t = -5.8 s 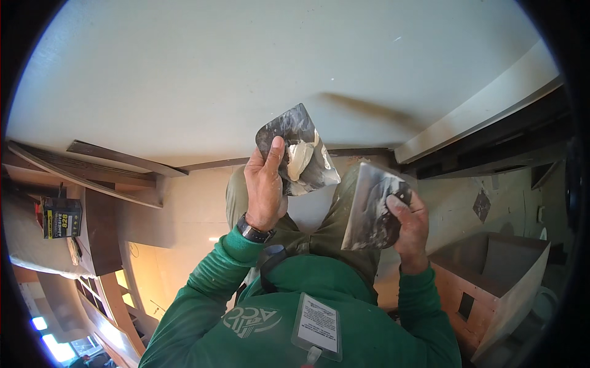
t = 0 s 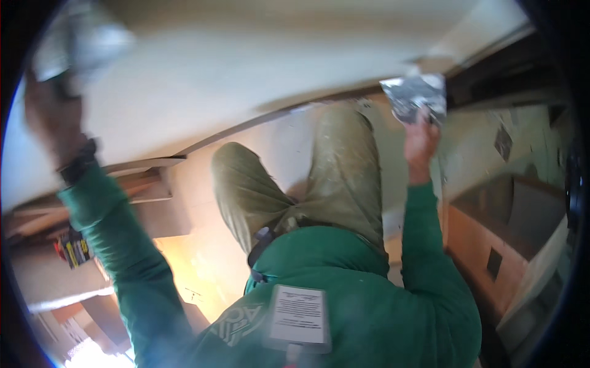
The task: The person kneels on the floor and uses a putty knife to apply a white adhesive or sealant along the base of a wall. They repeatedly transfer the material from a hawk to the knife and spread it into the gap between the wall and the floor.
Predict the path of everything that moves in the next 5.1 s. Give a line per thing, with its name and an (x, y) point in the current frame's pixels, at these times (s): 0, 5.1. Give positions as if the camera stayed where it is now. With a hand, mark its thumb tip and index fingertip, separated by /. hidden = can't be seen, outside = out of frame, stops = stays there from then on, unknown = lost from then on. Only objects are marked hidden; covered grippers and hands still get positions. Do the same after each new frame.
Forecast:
flat metal putty blade: (417, 98) (403, 91)
right hand: (421, 111)/(423, 98) (397, 102)/(397, 105)

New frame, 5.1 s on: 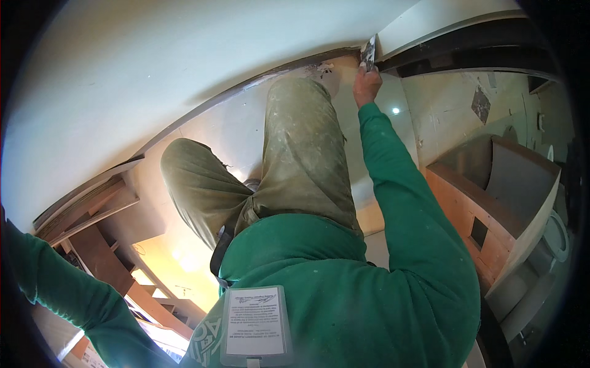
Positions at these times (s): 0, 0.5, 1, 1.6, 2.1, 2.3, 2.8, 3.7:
flat metal putty blade: hidden hidden (81, 83) (209, 125) (213, 132) (206, 136) (226, 172) (192, 157)
flat metal putty blade: (370, 52) (370, 91) (420, 99) (296, 129) (366, 104) (346, 144) (299, 100) (297, 102)
right hand: (363, 65)/(363, 68) (364, 100)/(366, 101) (415, 116)/(408, 109) (327, 152)/(293, 124) (375, 137)/(368, 116) (371, 147)/(370, 125) (324, 95)/(325, 70) (332, 131)/(302, 130)

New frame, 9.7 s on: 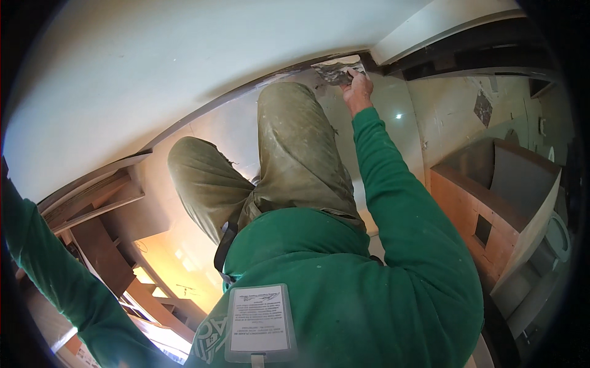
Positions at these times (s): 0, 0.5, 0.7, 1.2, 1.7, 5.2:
flat metal putty blade: hidden (68, 82) (229, 119) (227, 149) (190, 122) hidden
flat metal putty blade: (339, 71) (383, 84) (331, 96) (265, 136) (311, 142) (321, 66)
right hand: (349, 69)/(353, 66) (399, 91)/(408, 77) (355, 142)/(359, 107) (295, 165)/(270, 142) (332, 141)/(324, 131) (327, 72)/(329, 69)

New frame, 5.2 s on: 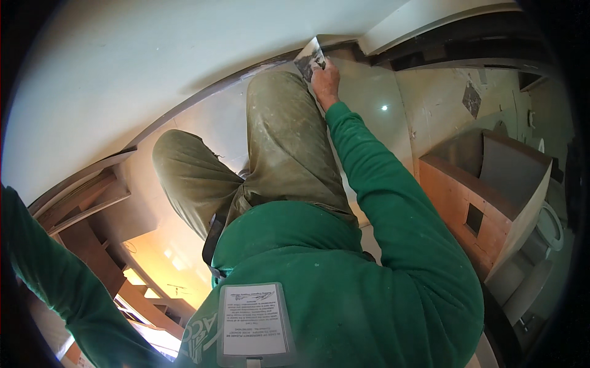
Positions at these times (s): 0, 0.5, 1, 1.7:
flat metal putty blade: hidden hidden (50, 69) (196, 92)
flat metal putty blade: (310, 58) (347, 87) (400, 78) (328, 75)
right hand: (316, 64)/(318, 61) (353, 91)/(357, 87) (409, 94)/(410, 86) (357, 105)/(348, 79)

